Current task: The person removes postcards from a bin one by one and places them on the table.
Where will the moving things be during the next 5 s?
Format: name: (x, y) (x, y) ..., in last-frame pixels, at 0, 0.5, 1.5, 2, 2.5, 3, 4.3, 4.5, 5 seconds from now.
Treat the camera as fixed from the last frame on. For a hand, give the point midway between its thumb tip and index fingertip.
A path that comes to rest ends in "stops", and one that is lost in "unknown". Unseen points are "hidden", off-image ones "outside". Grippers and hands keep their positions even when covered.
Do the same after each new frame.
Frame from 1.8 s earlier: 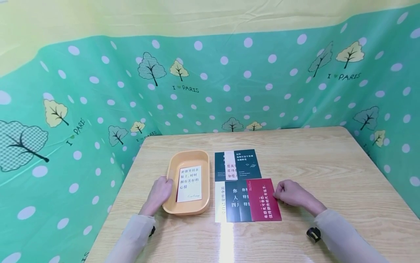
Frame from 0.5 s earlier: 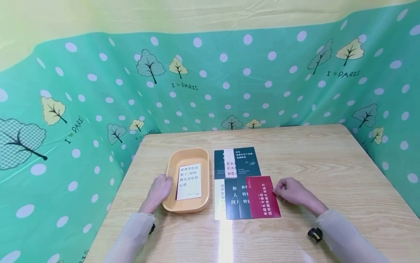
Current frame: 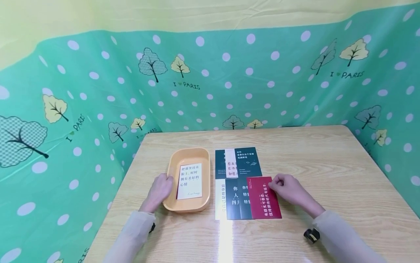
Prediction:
right hand: (269, 187) (256, 173) (213, 159) (196, 158) (189, 169) (189, 165) (189, 173) (188, 176) (190, 177)

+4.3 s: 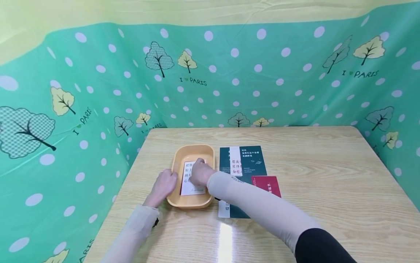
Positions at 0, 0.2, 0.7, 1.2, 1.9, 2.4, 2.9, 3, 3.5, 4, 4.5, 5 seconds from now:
white postcard with blue text: (193, 178) (193, 178) (193, 179) (191, 180) (192, 179) (195, 176) (198, 174) (197, 173) (201, 173) (210, 168) (217, 166) (223, 163)
right hand: (194, 170) (193, 173) (194, 174) (197, 170) (196, 178) (200, 174) (203, 172) (203, 172) (207, 171) (217, 166) (223, 164) (231, 162)

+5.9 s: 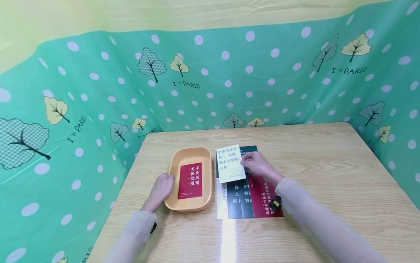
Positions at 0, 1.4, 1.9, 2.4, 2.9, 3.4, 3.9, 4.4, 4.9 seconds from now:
white postcard with blue text: (230, 164) (254, 158) (258, 159) stops
right hand: (239, 162) (264, 157) (268, 158) (268, 159) stops

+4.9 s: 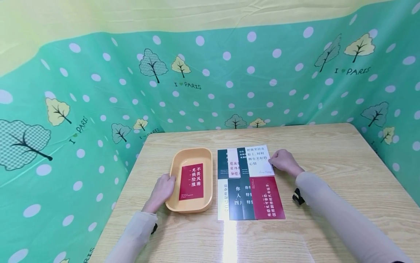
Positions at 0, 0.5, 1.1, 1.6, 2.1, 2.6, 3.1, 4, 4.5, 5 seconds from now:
right hand: (269, 162) (270, 162) (270, 162) (270, 163) (274, 167) (272, 165) (257, 155) (213, 154) (194, 161) (189, 170)

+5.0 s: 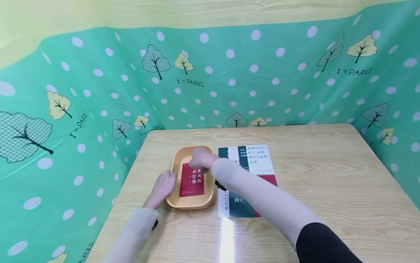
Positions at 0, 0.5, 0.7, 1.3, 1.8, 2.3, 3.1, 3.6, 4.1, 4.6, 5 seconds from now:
right hand: (190, 167) (193, 167) (193, 171) (192, 175) (193, 167) (195, 165) (197, 165) (198, 166) (198, 170) stops

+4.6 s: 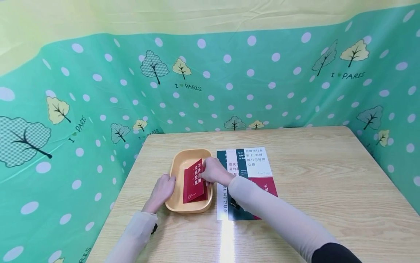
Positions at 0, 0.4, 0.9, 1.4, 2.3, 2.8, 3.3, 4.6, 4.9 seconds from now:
red postcard with white vertical text: (194, 180) (194, 180) (196, 180) (198, 178) (204, 176) (209, 177) (216, 178) (232, 182) (239, 185)
right hand: (198, 173) (198, 175) (200, 176) (202, 175) (209, 174) (215, 174) (223, 175) (241, 179) (248, 183)

